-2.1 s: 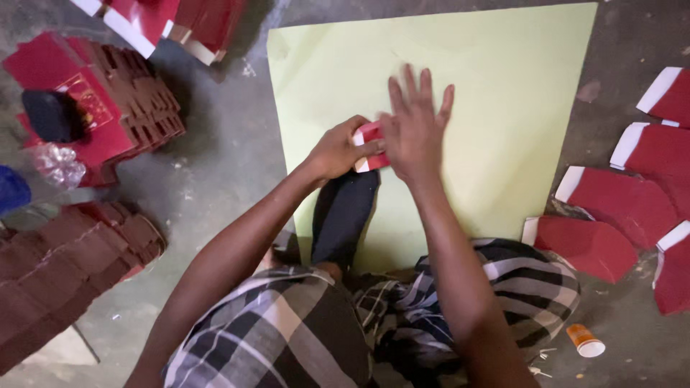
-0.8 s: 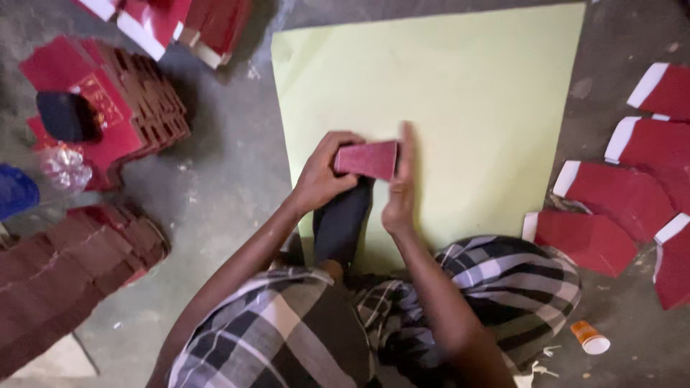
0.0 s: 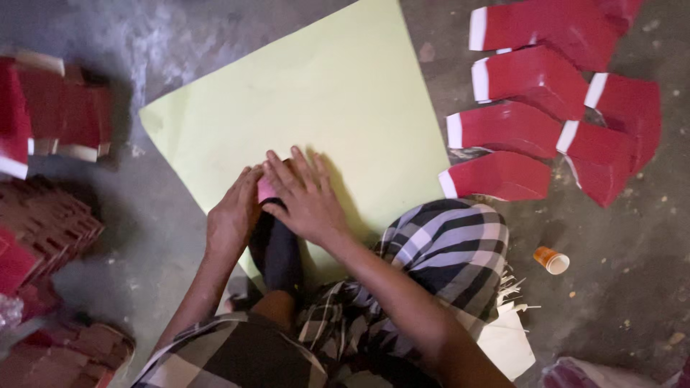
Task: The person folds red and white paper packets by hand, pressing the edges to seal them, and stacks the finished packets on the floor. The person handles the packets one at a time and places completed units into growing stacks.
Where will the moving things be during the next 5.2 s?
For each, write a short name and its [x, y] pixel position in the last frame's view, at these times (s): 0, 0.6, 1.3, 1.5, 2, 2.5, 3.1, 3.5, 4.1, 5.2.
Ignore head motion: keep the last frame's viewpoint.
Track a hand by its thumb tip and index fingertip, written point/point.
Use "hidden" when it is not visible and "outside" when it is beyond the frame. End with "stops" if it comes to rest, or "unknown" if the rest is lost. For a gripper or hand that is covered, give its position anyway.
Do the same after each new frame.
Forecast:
bundle of red and white paper packets: [270, 185] [326, 263] outside outside outside outside [591, 363] [581, 334] [559, 319] [508, 279]
left hand: [256, 195]/[257, 168] [294, 253]/[305, 223] [287, 364]/[308, 325] outside/[311, 361] outside outside/[601, 383] [547, 348]/[546, 332] [556, 329]/[551, 310] [524, 302]/[513, 288] [474, 268]/[490, 264]
right hand: [265, 208]/[267, 161] [339, 267]/[325, 187] outside outside outside outside [552, 345]/[561, 317] [532, 310]/[550, 309] [533, 322]/[538, 306] [487, 282]/[495, 280]

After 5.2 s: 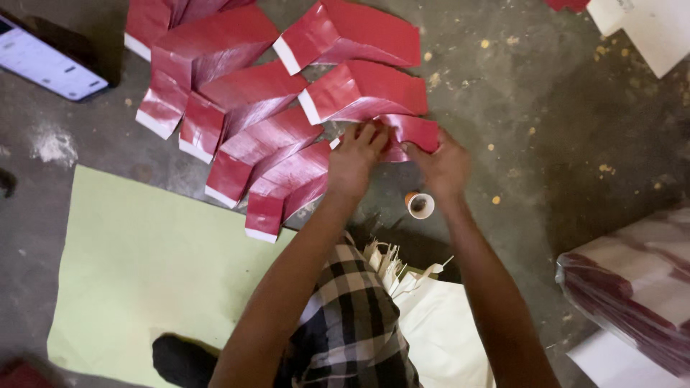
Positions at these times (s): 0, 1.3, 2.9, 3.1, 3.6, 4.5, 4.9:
bundle of red and white paper packets: [399, 135] [400, 113] outside stops
bundle of red and white paper packets: [172, 13] [172, 13] outside outside outside outside outside
left hand: [378, 154]/[387, 133] [388, 144]/[396, 123] outside [195, 6]/outside outside/[159, 385] [252, 353]/[214, 348] [238, 359]/[232, 338]
right hand: [408, 147]/[427, 131] [471, 136]/[479, 145] outside outside [233, 387]/[220, 350] [208, 382]/[190, 327] [214, 371]/[203, 317]

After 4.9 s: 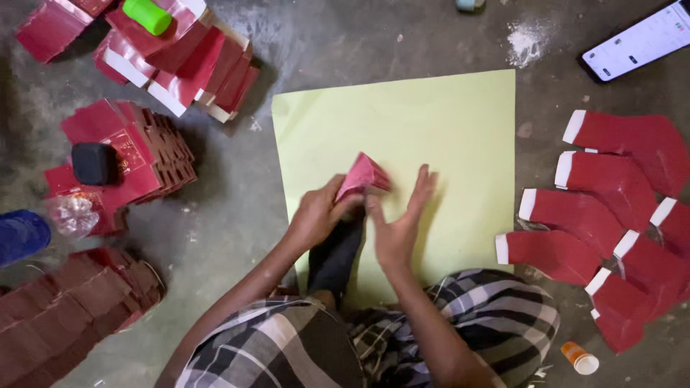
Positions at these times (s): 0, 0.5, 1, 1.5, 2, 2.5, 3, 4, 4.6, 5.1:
bundle of red and white paper packets: [362, 178] [379, 212] [373, 179] [357, 186] [357, 196] [355, 184] [356, 180] [353, 183] [363, 195] [357, 196]
left hand: [355, 203]/[357, 185] [369, 218]/[376, 214] [355, 204]/[360, 168] [341, 177]/[347, 170] [333, 172]/[340, 168] [338, 178]/[344, 171] [341, 177]/[341, 166] [341, 182]/[343, 169] [328, 168]/[346, 172] [333, 169]/[348, 171]
right hand: [379, 196]/[425, 171] [403, 200]/[429, 170] [399, 207]/[437, 176] [371, 199]/[388, 163] [378, 185]/[411, 146] [355, 216]/[376, 174] [350, 211]/[371, 177] [352, 214]/[378, 176] [346, 205]/[366, 167] [363, 199]/[383, 164]

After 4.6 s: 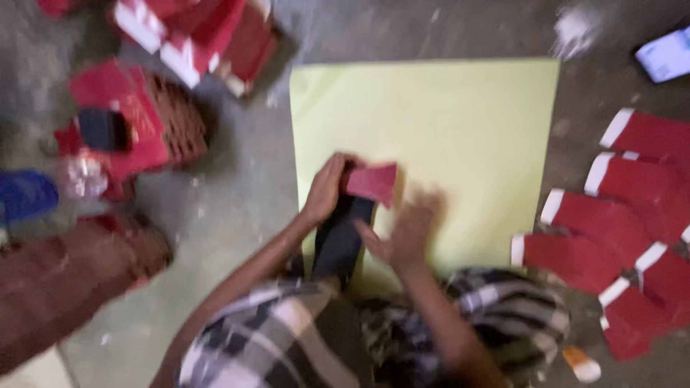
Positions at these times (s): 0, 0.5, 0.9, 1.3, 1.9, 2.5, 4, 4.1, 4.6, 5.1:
bundle of red and white paper packets: [371, 182] [366, 183] [373, 172] [380, 162] [359, 173] [366, 174] [359, 176] stops
left hand: [338, 151]/[355, 157] [343, 153]/[358, 156] [363, 174]/[361, 160] [378, 182]/[368, 165] [350, 181]/[350, 153] [349, 164]/[353, 163] [354, 192]/[356, 152] [355, 188]/[355, 151] [350, 143]/[348, 144] [361, 159]/[355, 156]
right hand: [354, 191]/[378, 153] [374, 187]/[396, 151] [421, 160]/[392, 151] [425, 151]/[393, 150] [357, 219]/[378, 178] [373, 199]/[407, 160] [375, 185]/[395, 151] [367, 189]/[386, 155] [364, 191]/[386, 162] [361, 182]/[377, 149]

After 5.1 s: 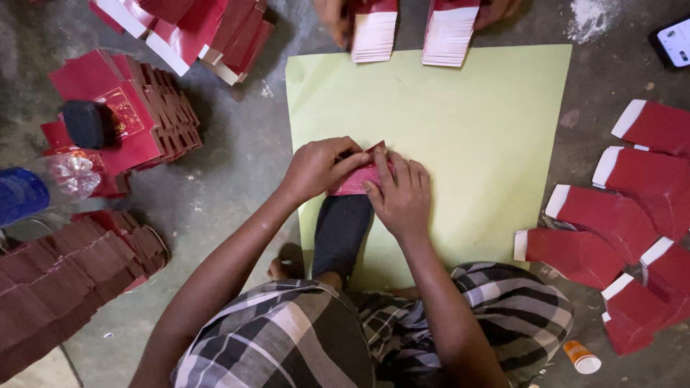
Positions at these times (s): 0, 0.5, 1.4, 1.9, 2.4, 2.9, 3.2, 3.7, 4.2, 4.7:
bundle of red and white paper packets: [358, 176] [356, 179] [358, 174] [357, 177] [356, 173] [383, 173] [375, 174] [376, 178] [383, 156] [364, 180]
left hand: [365, 159]/[359, 155] [364, 156]/[365, 150] [363, 149]/[361, 151] [355, 138]/[351, 140] [351, 143]/[349, 142] [366, 160]/[372, 159] [360, 161]/[365, 160] [371, 187]/[370, 157] [372, 162]/[363, 135] [352, 174]/[351, 156]
right hand: [364, 182]/[381, 148] [364, 180]/[379, 146] [368, 179]/[380, 151] [364, 183]/[384, 160] [366, 193]/[384, 158] [401, 189]/[421, 150] [389, 183]/[408, 143] [428, 169]/[385, 157] [402, 184]/[399, 159] [416, 193]/[434, 158]

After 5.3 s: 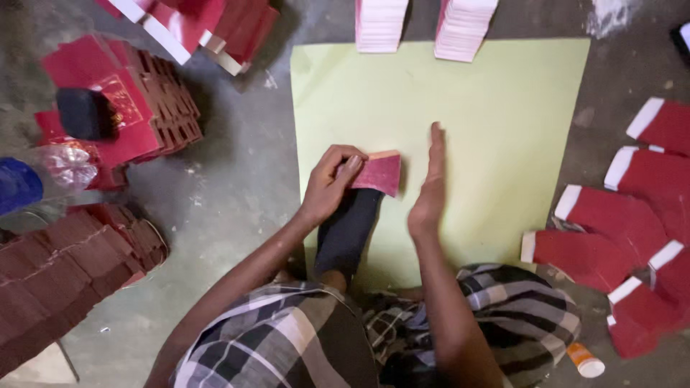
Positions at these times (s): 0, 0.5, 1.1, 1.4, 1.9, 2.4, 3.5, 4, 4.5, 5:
bundle of red and white paper packets: [375, 172] [375, 169] [352, 120] [329, 135] [289, 65] [284, 46] [293, 38] [284, 49] [259, 64] [254, 63]
left hand: [358, 149]/[363, 150] [371, 180]/[365, 151] [345, 132]/[330, 111] [326, 143]/[324, 127] [271, 88]/[263, 76] [285, 83]/[278, 59] [298, 78]/[299, 62] [302, 76]/[298, 63] [262, 131]/[216, 115] [266, 108]/[218, 84]
right hand: [413, 152]/[418, 123] [430, 154]/[392, 146] [370, 170]/[383, 134] [352, 142]/[360, 106] [304, 46]/[313, 39] [293, 28]/[307, 17] [396, 191]/[396, 176] [396, 189]/[391, 177] [386, 178]/[387, 172] [289, 66]/[305, 37]

